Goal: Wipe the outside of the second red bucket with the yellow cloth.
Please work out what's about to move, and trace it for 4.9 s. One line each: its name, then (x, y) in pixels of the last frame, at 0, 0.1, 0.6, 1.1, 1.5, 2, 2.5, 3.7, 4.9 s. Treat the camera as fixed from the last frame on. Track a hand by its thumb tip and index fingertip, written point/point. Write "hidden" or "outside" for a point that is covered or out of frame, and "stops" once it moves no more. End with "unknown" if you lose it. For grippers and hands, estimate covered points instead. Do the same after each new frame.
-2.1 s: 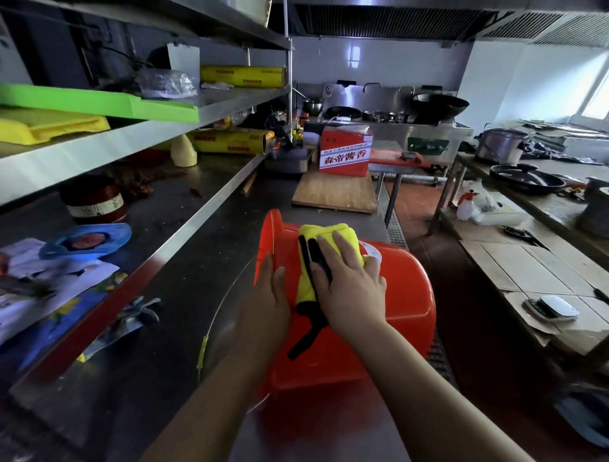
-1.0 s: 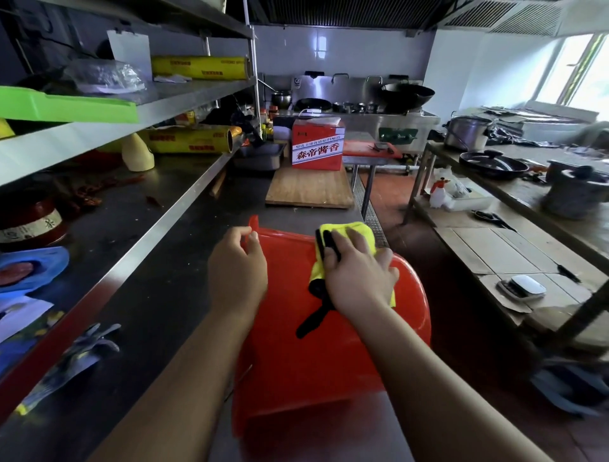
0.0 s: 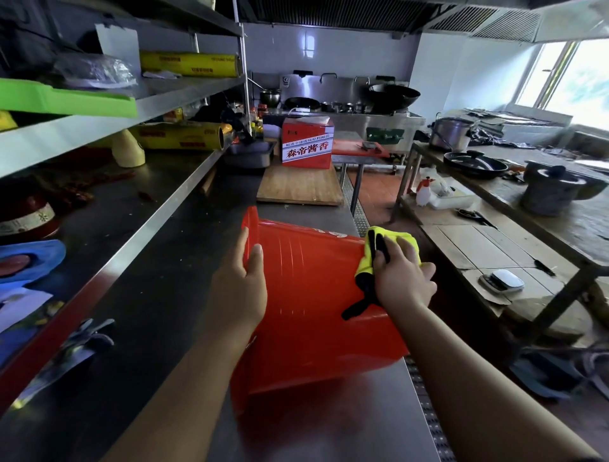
red plastic bucket: (317, 307) (316, 307) (338, 328) (327, 319) (326, 318) (323, 316) (322, 316) (313, 310) (311, 303)
yellow and black cloth: (384, 261) (385, 262) (306, 262) (352, 261) (349, 258) (361, 265) (393, 272) (380, 264) (376, 265)
left hand: (257, 241)/(246, 221) (260, 254)/(247, 231) (263, 240)/(258, 221) (263, 231)/(252, 216) (261, 229)/(253, 217) (260, 225)/(250, 212) (271, 250)/(250, 222) (251, 247)/(245, 256) (256, 269)/(259, 249)
right hand: (381, 249)/(386, 235) (383, 251)/(388, 237) (303, 243)/(303, 224) (348, 253)/(352, 232) (341, 244)/(344, 228) (357, 259)/(363, 239) (389, 258)/(394, 244) (378, 251)/(383, 238) (371, 258)/(379, 240)

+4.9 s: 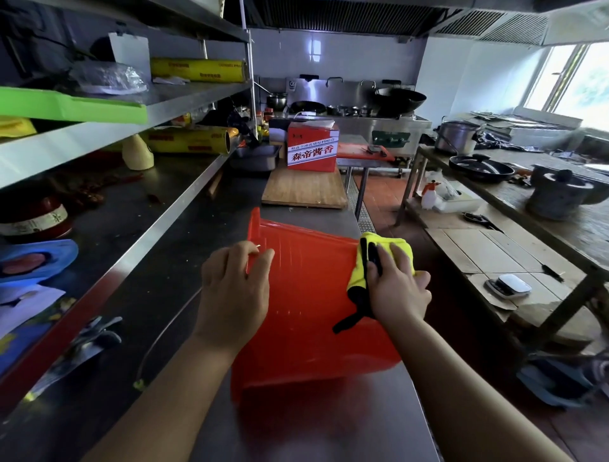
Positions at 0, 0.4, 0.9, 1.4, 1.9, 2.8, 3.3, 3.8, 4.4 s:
red plastic bucket: (312, 303) (314, 301) (316, 313) (303, 306) (306, 305) (298, 302) (305, 323) (300, 322) (306, 323)
yellow and black cloth: (377, 267) (372, 268) (275, 262) (341, 263) (274, 259) (362, 267) (286, 260) (312, 264) (272, 266)
left hand: (259, 270)/(262, 250) (253, 292)/(246, 255) (250, 247)/(247, 229) (245, 237)/(240, 226) (239, 233)/(237, 220) (251, 266)/(235, 238) (235, 232)/(234, 224) (230, 233)/(221, 224) (230, 237)/(234, 237)
right hand: (372, 260)/(379, 242) (368, 260)/(376, 242) (262, 260)/(263, 232) (339, 258)/(344, 236) (258, 259)/(260, 232) (359, 263)/(365, 243) (283, 247)/(283, 226) (311, 259)/(311, 235) (250, 264)/(255, 235)

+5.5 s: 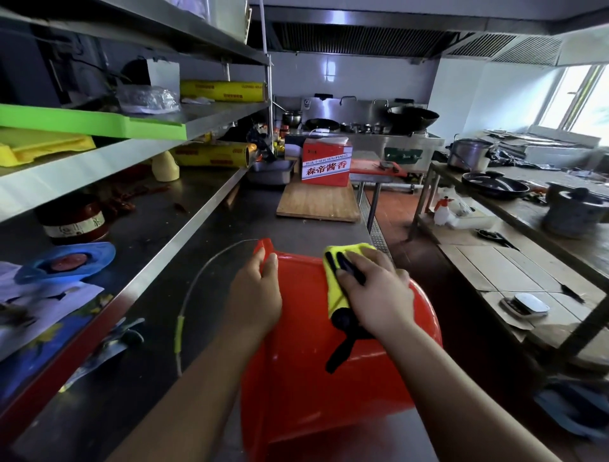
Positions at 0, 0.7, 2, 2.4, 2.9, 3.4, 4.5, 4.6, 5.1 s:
red plastic bucket: (333, 345) (327, 334) (332, 336) (342, 339) (331, 335) (343, 341) (347, 344) (349, 344) (330, 326)
yellow and black cloth: (346, 281) (397, 283) (395, 283) (306, 272) (387, 277) (307, 276) (342, 285) (307, 281) (382, 280)
left hand: (269, 250)/(262, 241) (266, 238)/(266, 233) (280, 261)/(262, 241) (269, 239)/(268, 241) (271, 235)/(268, 235) (268, 239)/(266, 238) (277, 263)/(268, 252) (273, 261)/(277, 255) (271, 240)/(261, 234)
right hand: (341, 266)/(347, 246) (392, 272)/(398, 257) (392, 269)/(398, 255) (299, 257)/(298, 240) (385, 267)/(389, 251) (293, 273)/(292, 246) (341, 268)/(340, 249) (301, 270)/(299, 249) (380, 269)/(384, 253)

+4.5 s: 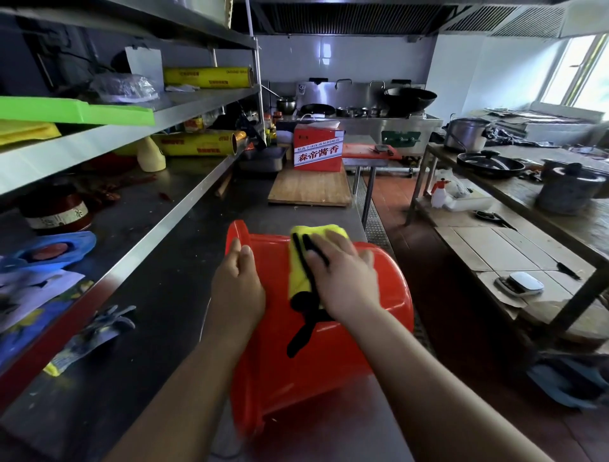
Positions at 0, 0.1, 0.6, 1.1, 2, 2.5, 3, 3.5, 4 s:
red plastic bucket: (316, 319) (317, 319) (303, 304) (311, 300) (306, 301) (315, 313) (305, 307) stops
yellow and black cloth: (312, 263) (276, 260) (357, 258) (273, 250) (376, 262) (272, 258) (361, 258) (312, 256) (370, 254)
left hand: (243, 243)/(238, 233) (241, 242)/(248, 236) (240, 222)/(234, 216) (234, 219)/(232, 217) (250, 245)/(237, 230) (242, 226)/(249, 230) (241, 219)/(244, 224) (240, 213)/(243, 221) (245, 238)/(235, 225)
right hand: (309, 247)/(311, 228) (267, 249)/(267, 229) (354, 248)/(359, 232) (260, 255)/(258, 226) (375, 255)/(384, 239) (260, 254)/(263, 229) (356, 246)/(362, 232) (309, 253)/(315, 230) (371, 246)/(378, 233)

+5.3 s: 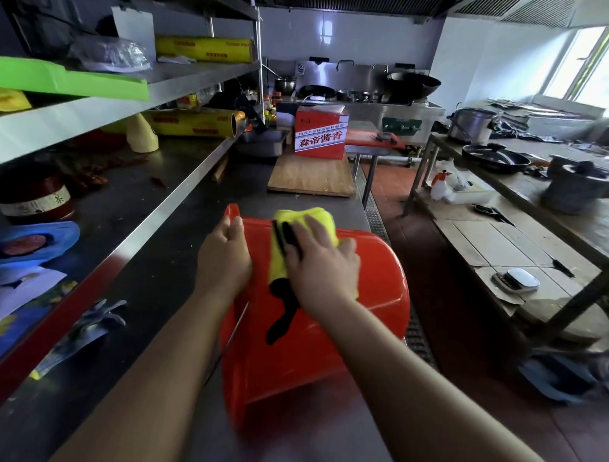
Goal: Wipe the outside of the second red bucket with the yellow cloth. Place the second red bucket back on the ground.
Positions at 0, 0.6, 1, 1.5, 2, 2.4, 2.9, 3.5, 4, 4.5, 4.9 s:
red plastic bucket: (310, 307) (305, 310) (300, 288) (259, 276) (282, 285) (276, 284) stops
yellow and black cloth: (297, 248) (386, 268) (377, 278) (361, 268) (379, 302) (370, 366) (374, 406) (387, 437) (394, 433) stops
left hand: (232, 213)/(229, 209) (278, 243)/(233, 232) (285, 265)/(247, 218) (287, 270)/(298, 209) (268, 281)/(304, 252) (253, 304)/(283, 278) (305, 376)/(316, 350) (341, 460)/(342, 437) (300, 323)/(302, 306) (213, 234)/(182, 203) (199, 246)/(177, 215)
right hand: (289, 241)/(292, 216) (383, 265)/(394, 244) (379, 285)/(383, 252) (370, 269)/(378, 224) (384, 296)/(395, 265) (371, 352)/(378, 328) (373, 402)/(384, 373) (397, 419)/(397, 401) (387, 283)/(387, 276) (326, 262)/(365, 228) (365, 276)/(372, 257)

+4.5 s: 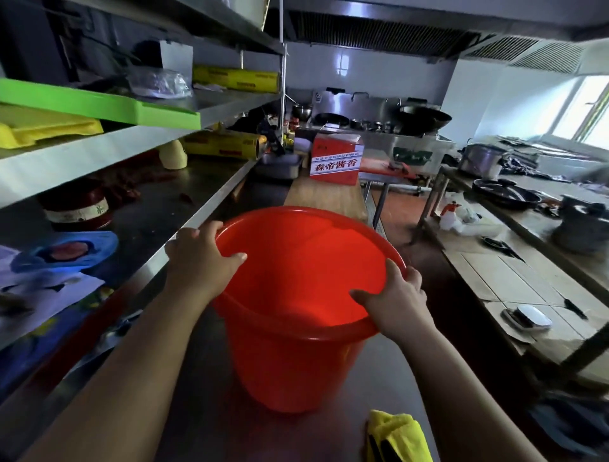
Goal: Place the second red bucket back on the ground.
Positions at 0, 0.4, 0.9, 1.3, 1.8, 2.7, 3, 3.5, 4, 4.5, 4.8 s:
red plastic bucket: (303, 300) (299, 300) (304, 329) outside hidden outside outside outside outside outside outside
left hand: (246, 253)/(218, 222) (231, 263)/(212, 233) (186, 327)/(157, 270) outside unknown
right hand: (350, 287)/(387, 257) (386, 304)/(393, 286) (443, 369)/(453, 350) outside unknown

